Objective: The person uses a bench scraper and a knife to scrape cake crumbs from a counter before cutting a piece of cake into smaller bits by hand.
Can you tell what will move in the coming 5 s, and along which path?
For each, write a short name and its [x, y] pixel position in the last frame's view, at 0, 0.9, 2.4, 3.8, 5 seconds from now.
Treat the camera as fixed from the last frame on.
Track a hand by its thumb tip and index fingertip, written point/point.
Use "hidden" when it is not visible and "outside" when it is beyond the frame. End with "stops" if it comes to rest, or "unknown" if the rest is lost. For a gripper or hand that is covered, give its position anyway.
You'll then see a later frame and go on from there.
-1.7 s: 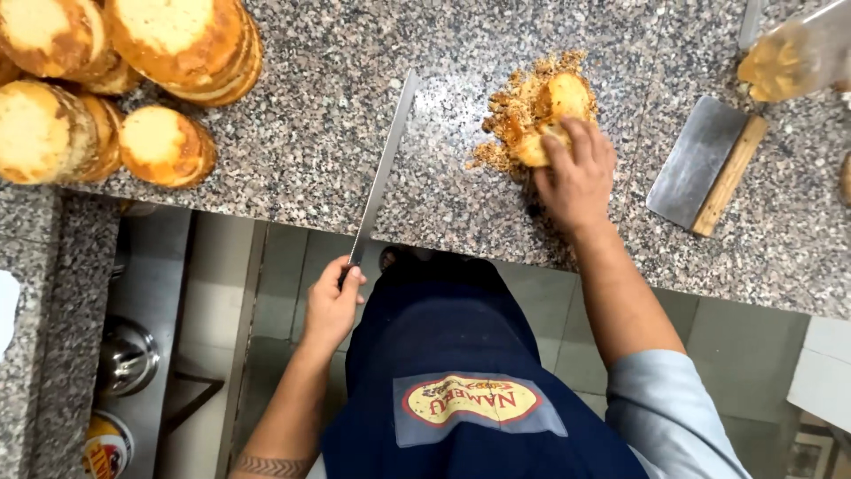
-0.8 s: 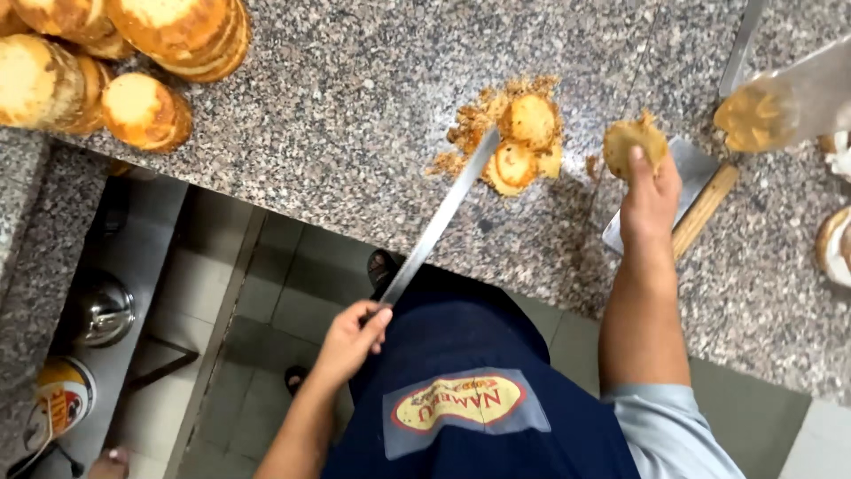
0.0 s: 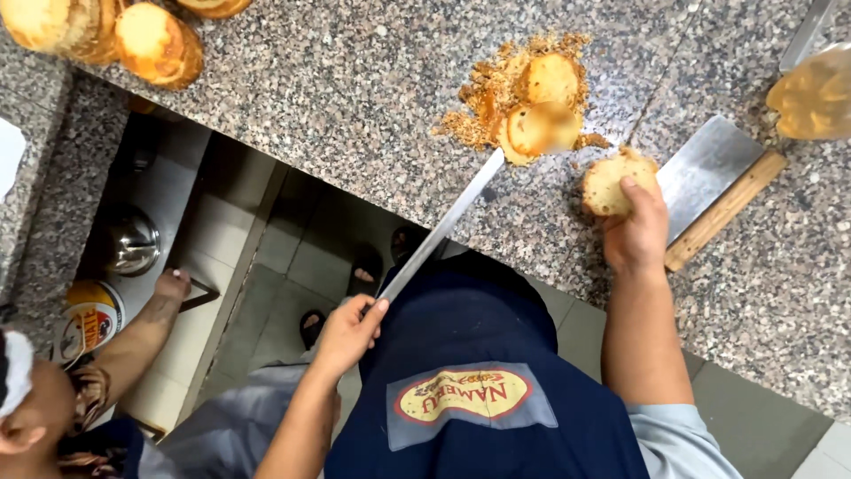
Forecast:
long serrated knife: [436, 237] [466, 170] [460, 173] [432, 242] [468, 220]
bunch of thin cake slices: [618, 185] [614, 147] [587, 117] [626, 166] [646, 173]
left hand: [386, 304]/[384, 318] [419, 245]/[415, 258] [422, 247]/[420, 260] [380, 311]/[381, 322] [407, 288]/[408, 295]
right hand: [631, 180]/[629, 152] [618, 150]/[622, 117] [601, 111]/[593, 90] [631, 163]/[627, 136] [684, 165]/[659, 141]

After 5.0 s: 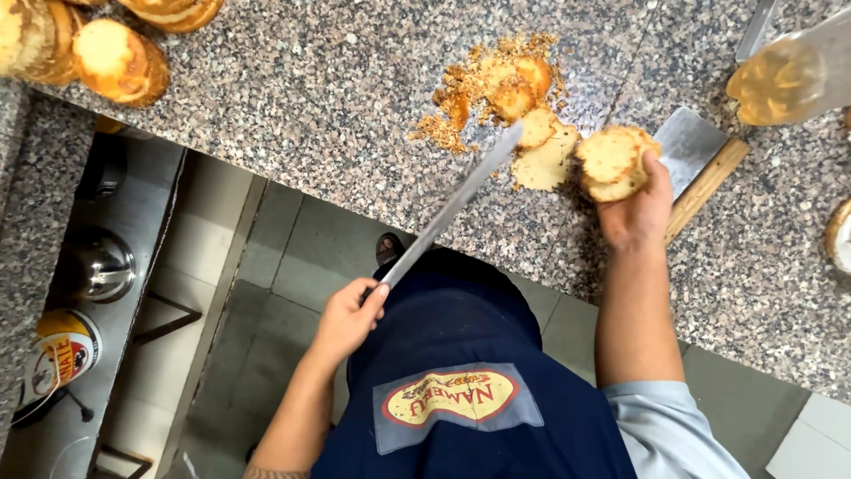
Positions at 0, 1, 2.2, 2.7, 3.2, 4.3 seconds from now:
long serrated knife: [444, 217] [515, 214] [483, 213] [497, 200] [463, 189] [471, 202]
bunch of thin cake slices: [616, 162] [612, 175] [649, 175] [607, 167] [598, 164] [586, 122]
left hand: [386, 288]/[387, 296] [432, 263]/[429, 254] [426, 262]/[426, 271] [420, 271]/[419, 251] [399, 278]/[400, 269] [420, 256]/[419, 264]
right hand: [651, 153]/[627, 130] [661, 174]/[624, 149] [663, 171]/[680, 145] [656, 157]/[624, 135] [618, 155]/[608, 133] [598, 116]/[605, 94]

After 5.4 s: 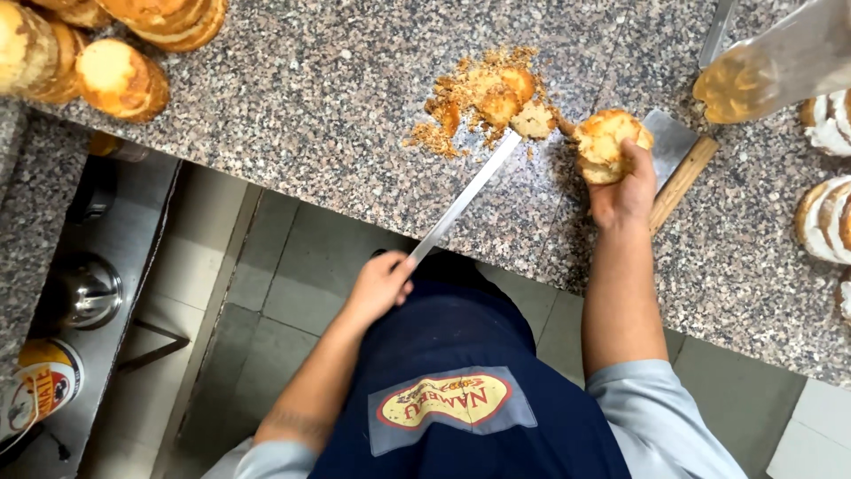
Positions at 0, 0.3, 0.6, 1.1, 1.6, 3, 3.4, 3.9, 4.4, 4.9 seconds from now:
long serrated knife: [461, 202] [470, 197] [489, 186] [468, 191] [450, 220] [495, 212] [490, 203] [500, 189] [492, 187] [516, 193]
bunch of thin cake slices: [610, 144] [623, 148] [599, 151] [596, 157] [624, 179] [604, 171] [637, 176] [623, 95] [623, 115] [623, 127]
left hand: [412, 260]/[414, 271] [425, 247]/[428, 257] [424, 254]/[425, 238] [413, 270]/[418, 243] [392, 282]/[402, 277] [438, 273]/[435, 257] [442, 256]/[440, 278] [446, 245]/[443, 264] [437, 253]/[435, 271] [454, 249]/[447, 269]
right hand: [627, 141]/[623, 123] [640, 147]/[634, 128] [646, 145]/[607, 121] [613, 148]/[607, 133] [642, 173]/[638, 154] [644, 160]/[610, 144] [672, 168]/[647, 149] [645, 87]/[639, 73] [647, 111]/[639, 92] [644, 123]/[639, 108]

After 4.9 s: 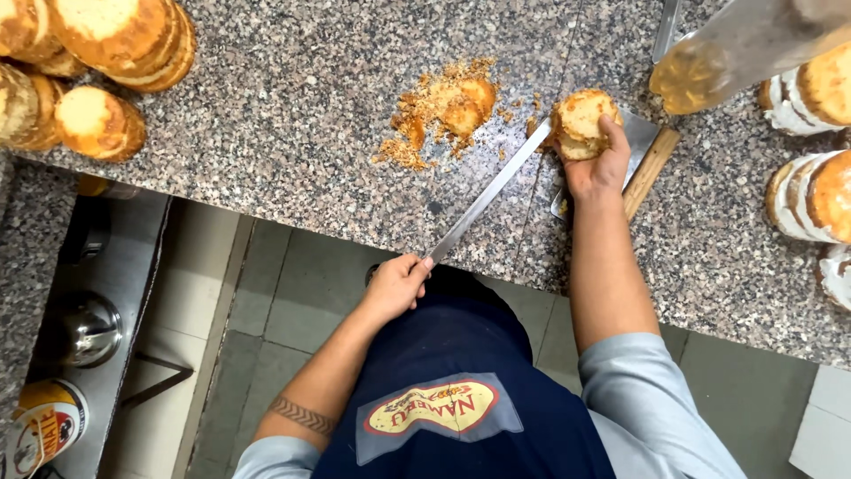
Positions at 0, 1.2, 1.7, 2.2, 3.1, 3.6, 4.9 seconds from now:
long serrated knife: [484, 200] [481, 207] [471, 214] [450, 242] [451, 236] [498, 218] [502, 223]
bunch of thin cake slices: [584, 124] [573, 121] [571, 127] [567, 143] [632, 158] [672, 198] [649, 173]
left hand: [429, 261]/[425, 281] [398, 285]/[396, 287] [398, 290]/[393, 294] [380, 303]/[366, 287] [383, 310]/[385, 313] [437, 269]/[433, 282] [443, 271]/[441, 284]
right hand: [602, 119]/[597, 104] [605, 123]/[585, 90] [603, 130]/[580, 95] [595, 142]/[566, 107] [664, 156]/[634, 127] [702, 206]/[684, 177] [678, 184]/[661, 152]

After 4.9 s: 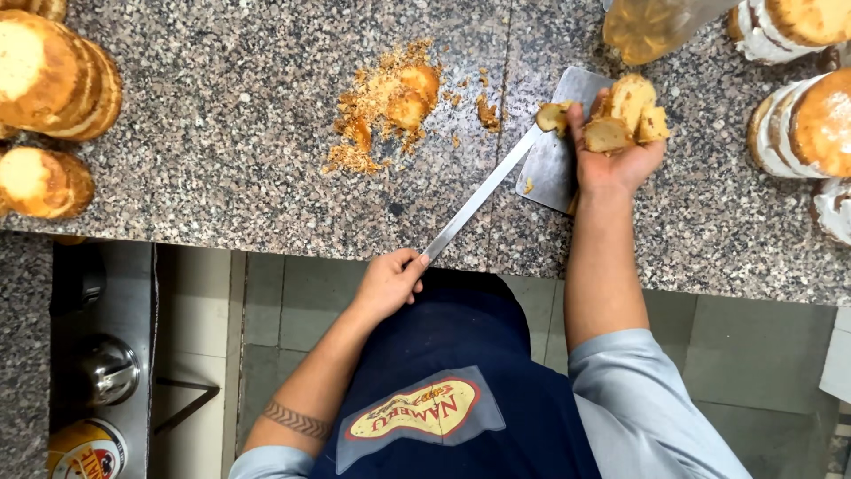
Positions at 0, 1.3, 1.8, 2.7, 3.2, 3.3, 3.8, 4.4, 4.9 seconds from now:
long serrated knife: [479, 197] [513, 187] [477, 201] [514, 196] [524, 190] [496, 196] [418, 182] [377, 240] [312, 232]
bunch of thin cake slices: [625, 116] [622, 120] [658, 129] [679, 150] [604, 126] [598, 126] [598, 135] [582, 134] [574, 119]
left hand: [426, 258]/[427, 271] [429, 263]/[424, 243] [419, 272]/[416, 271] [452, 259]/[447, 263] [434, 272]/[431, 249] [423, 275]/[418, 252] [380, 298]/[372, 291] [362, 335]/[366, 347] [321, 330]/[335, 333]
right hand: [657, 123]/[634, 90] [653, 126]/[632, 95] [689, 131]/[678, 95] [710, 152]/[701, 118] [638, 123]/[616, 91] [632, 127]/[609, 94] [633, 126]/[604, 99] [622, 123]/[586, 100] [614, 109]/[575, 83]

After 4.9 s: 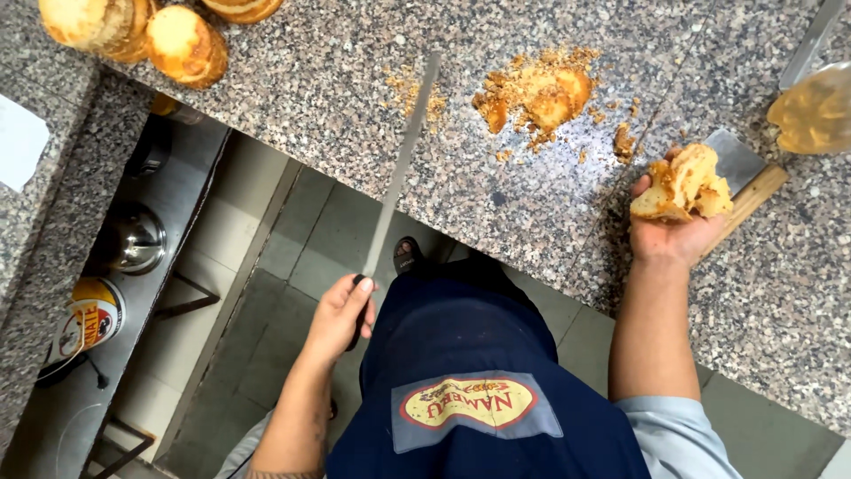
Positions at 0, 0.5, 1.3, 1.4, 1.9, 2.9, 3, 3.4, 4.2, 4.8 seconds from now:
long serrated knife: [394, 190] [421, 199] [434, 208] [438, 201] [445, 206] [485, 239] [496, 238] [520, 222] [481, 198] [493, 230]
bunch of thin cake slices: [682, 185] [683, 191] [684, 186] [681, 187] [675, 184] [709, 193] [706, 189] [689, 194] [677, 198] [690, 201]
left hand: [367, 282]/[375, 290] [373, 288]/[377, 293] [395, 280]/[388, 282] [403, 273]/[393, 274] [399, 282]/[384, 273] [412, 293]/[409, 291] [435, 279]/[433, 280] [446, 269]/[443, 257] [410, 273]/[411, 273] [421, 284]/[418, 290]
right hand: [727, 190]/[699, 151] [744, 196]/[701, 156] [724, 189]/[697, 152] [720, 188]/[696, 152] [713, 185]/[683, 151] [745, 191]/[720, 158] [743, 191]/[716, 159] [728, 200]/[699, 164] [720, 199]/[682, 163] [739, 200]/[698, 165]

